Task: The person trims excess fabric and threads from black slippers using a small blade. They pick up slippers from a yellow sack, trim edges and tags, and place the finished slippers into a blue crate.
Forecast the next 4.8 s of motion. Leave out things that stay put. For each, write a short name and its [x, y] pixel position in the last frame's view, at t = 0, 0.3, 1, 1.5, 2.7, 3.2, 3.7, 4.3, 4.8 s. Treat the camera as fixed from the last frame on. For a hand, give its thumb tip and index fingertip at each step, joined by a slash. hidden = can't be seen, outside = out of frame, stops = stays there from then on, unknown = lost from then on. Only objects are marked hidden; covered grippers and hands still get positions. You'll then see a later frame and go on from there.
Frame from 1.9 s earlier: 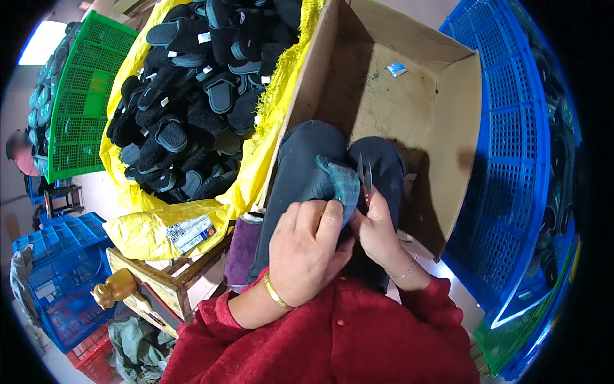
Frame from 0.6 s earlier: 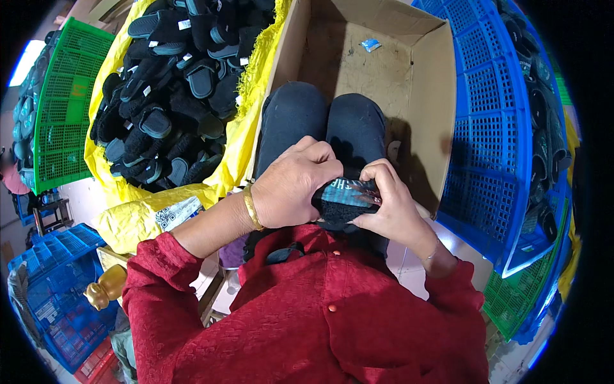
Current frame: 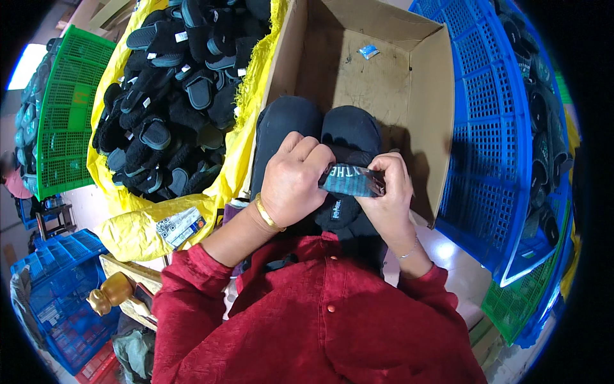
teal plaid slipper with black fleece lining: [347, 187] [353, 167] [344, 168] [344, 193] [337, 194] [341, 189] [369, 182] hidden hidden
small red-handled thread snips: [372, 180] [385, 153] [429, 153] [399, 159] [401, 156] [428, 156] [443, 164] [494, 163] [413, 149]
left hand: [320, 174]/[327, 163] [332, 142]/[335, 132] [339, 150]/[344, 130] [307, 201]/[307, 195] [324, 236]/[341, 227] [291, 203]/[282, 169] [259, 165]/[279, 150] [232, 196]/[228, 196] [214, 184]/[208, 176]
right hand: [356, 180]/[375, 166] [363, 142]/[382, 138] [396, 157]/[406, 140] [381, 162]/[378, 162] [387, 155]/[383, 171] [424, 161]/[401, 161] [425, 190]/[435, 164] [491, 155]/[484, 146] [395, 148]/[389, 149]

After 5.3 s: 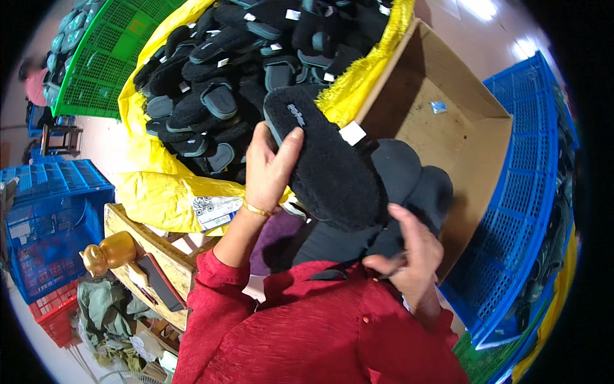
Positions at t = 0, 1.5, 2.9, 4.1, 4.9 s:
teal plaid slipper with black fleece lining: [324, 161] [409, 281] [397, 276] [442, 220] [447, 235]
small red-handled thread snips: hidden [419, 278] [407, 276] [468, 236] [459, 240]
left hand: [297, 130]/[290, 124] [413, 272]/[410, 259] [395, 267]/[398, 253] [430, 252]/[428, 243] [425, 213]/[419, 216]
right hand: [378, 244]/[400, 211] [422, 283]/[419, 283] [389, 287]/[403, 266] [465, 243]/[457, 236] [428, 257]/[452, 244]

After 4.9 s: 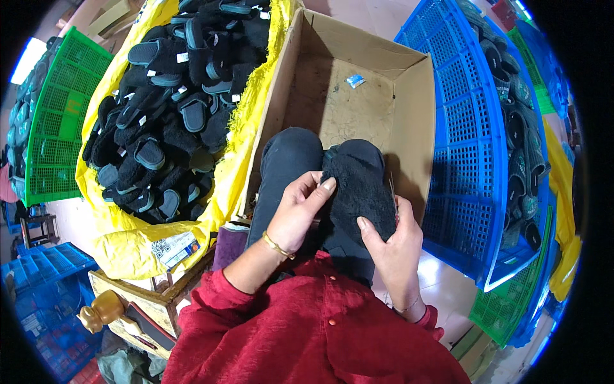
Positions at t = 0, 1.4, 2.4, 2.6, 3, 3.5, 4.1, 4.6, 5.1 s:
teal plaid slipper with black fleece lining: [359, 192] [310, 188] [334, 201] [333, 190] [330, 192] [341, 193] [332, 200] [322, 199] [302, 191]
small red-handled thread snips: [392, 192] [326, 167] [372, 195] [376, 175] [369, 182] [373, 175] [354, 182] [345, 174] [331, 166]
left hand: [337, 181]/[335, 187] [302, 193]/[295, 185] [319, 244]/[332, 206] [320, 228]/[321, 191] [319, 232]/[312, 204] [318, 222]/[322, 187] [319, 229]/[309, 211] [316, 233]/[301, 227] [336, 257]/[330, 248]
right hand: [364, 223]/[387, 200] [308, 195]/[305, 177] [345, 206]/[351, 194] [348, 188]/[355, 177] [338, 203]/[347, 183] [345, 208]/[347, 189] [337, 227]/[332, 201] [321, 218]/[321, 192] [299, 203]/[301, 176]

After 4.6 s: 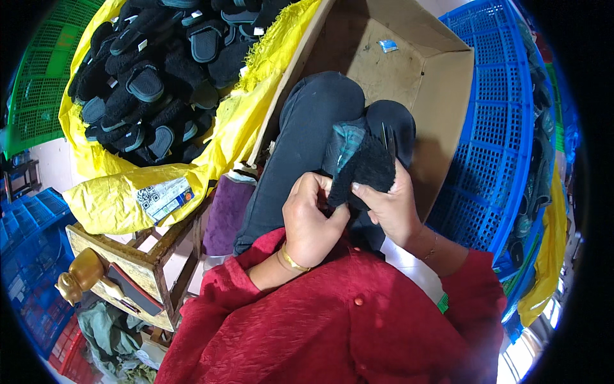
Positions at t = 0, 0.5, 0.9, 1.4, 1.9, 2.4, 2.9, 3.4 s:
teal plaid slipper with black fleece lining: [357, 165] [342, 152] [360, 163] [354, 158] [346, 155] [348, 162] [363, 210] [360, 207]
small red-handled thread snips: [390, 144] [380, 131] [392, 171] [377, 157] [369, 142] [425, 175] [386, 193] [374, 196]
left hand: [341, 200]/[327, 192] [377, 240]/[379, 231] [349, 193]/[339, 166] [348, 194]/[344, 170] [352, 207]/[355, 178] [330, 206]/[338, 158] [338, 227]/[357, 188] [336, 208]/[354, 190]
right hand: [353, 187]/[357, 157] [338, 166]/[341, 134] [372, 193]/[374, 171] [358, 181]/[362, 167] [344, 170]/[334, 144] [397, 167]/[401, 153] [359, 232]/[381, 183] [358, 215]/[381, 183]

